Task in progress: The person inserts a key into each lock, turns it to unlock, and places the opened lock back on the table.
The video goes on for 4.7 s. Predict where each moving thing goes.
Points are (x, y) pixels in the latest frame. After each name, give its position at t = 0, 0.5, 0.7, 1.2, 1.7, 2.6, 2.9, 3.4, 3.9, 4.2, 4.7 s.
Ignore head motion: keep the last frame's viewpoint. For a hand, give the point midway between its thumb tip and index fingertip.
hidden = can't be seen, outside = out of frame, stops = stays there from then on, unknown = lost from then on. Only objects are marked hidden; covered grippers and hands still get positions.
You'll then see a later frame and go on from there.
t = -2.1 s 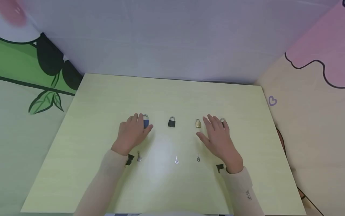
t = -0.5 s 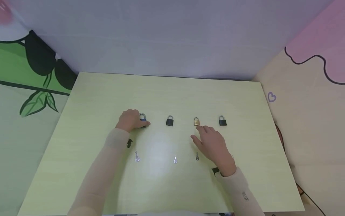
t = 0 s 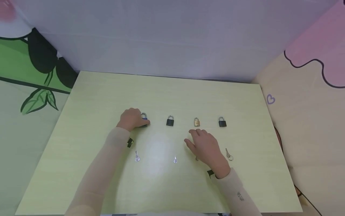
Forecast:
large blue padlock: (143, 120) (139, 117) (137, 116) (134, 116) (133, 117) stops
large silver key: (137, 157) (137, 157) (137, 157) (137, 157) (137, 157) (137, 157) (137, 156) (136, 155) (136, 155) (135, 155) (135, 147)
left hand: (139, 122) (133, 120) (131, 119) (128, 120) (127, 121) stops
right hand: (183, 137) (181, 139) (181, 139) (177, 139) (159, 141) (135, 154) (135, 159) (135, 158) (134, 158) (131, 159) (131, 150)

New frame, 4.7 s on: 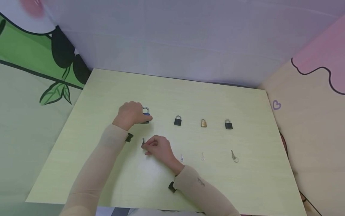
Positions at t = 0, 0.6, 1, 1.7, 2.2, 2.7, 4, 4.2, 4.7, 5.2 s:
large blue padlock: (146, 115) (147, 115) (149, 116) (152, 114) (151, 113) (151, 112) (149, 115) (149, 117) (150, 120) (150, 121)
large silver key: (143, 143) (144, 131) (144, 130) (147, 127) (146, 125) (145, 125) (145, 127) (145, 128) (146, 131) (146, 132)
left hand: (140, 119) (140, 118) (141, 119) (142, 119) (142, 118) (142, 117) (142, 121) (142, 122) (143, 124) (143, 126)
right hand: (140, 146) (142, 133) (141, 131) (144, 126) (144, 125) (142, 126) (146, 136) (151, 139) (160, 142) (166, 141)

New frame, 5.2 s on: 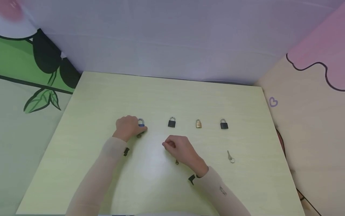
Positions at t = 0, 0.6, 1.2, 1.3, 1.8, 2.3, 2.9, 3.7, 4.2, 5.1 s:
left hand: (136, 129) (136, 130) (139, 125) (141, 124) (163, 122) (168, 124) (168, 124) (163, 119) stops
right hand: (159, 145) (167, 145) (182, 142) (183, 142) (183, 143) (183, 144) (182, 146) (175, 162) (174, 163) (172, 163)

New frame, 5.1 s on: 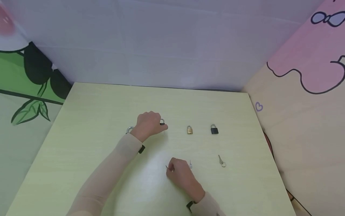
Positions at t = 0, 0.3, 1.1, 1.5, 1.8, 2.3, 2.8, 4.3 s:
small silver key: (167, 168) (167, 159) (164, 137) (162, 136) (161, 135) (160, 134) stops
right hand: (164, 169) (163, 161) (159, 139) (158, 136) (158, 136) (157, 135) stops

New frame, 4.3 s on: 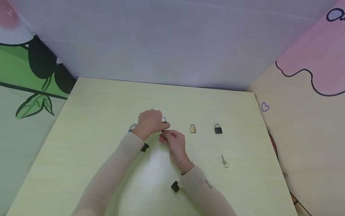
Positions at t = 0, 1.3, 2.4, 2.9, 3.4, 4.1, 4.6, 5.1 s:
small black padlock: (164, 122) (164, 123) (162, 129) (162, 132) (161, 132) (164, 133) stops
small silver key: (162, 131) (162, 131) (160, 137) (160, 140) stops
left hand: (156, 125) (157, 125) (157, 131) (155, 133) (156, 134) (167, 129) (183, 128) (190, 129)
right hand: (158, 132) (157, 133) (171, 145) (176, 147) (180, 148) (191, 151) (196, 153) (199, 154)

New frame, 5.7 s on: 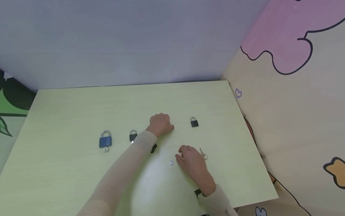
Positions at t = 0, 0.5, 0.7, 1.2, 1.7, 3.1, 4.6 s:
small brass padlock: (168, 123) (167, 122) (167, 121) (162, 120) (161, 121) (160, 122) (161, 126)
tiny silver key: (171, 161) (171, 161) (171, 161) (171, 161) (171, 161) (166, 153) (161, 135)
left hand: (164, 126) (163, 126) (161, 124) (156, 123) (155, 125) (154, 125) (154, 128)
right hand: (173, 154) (173, 156) (172, 157) (168, 164) (168, 164) (162, 154) (159, 136)

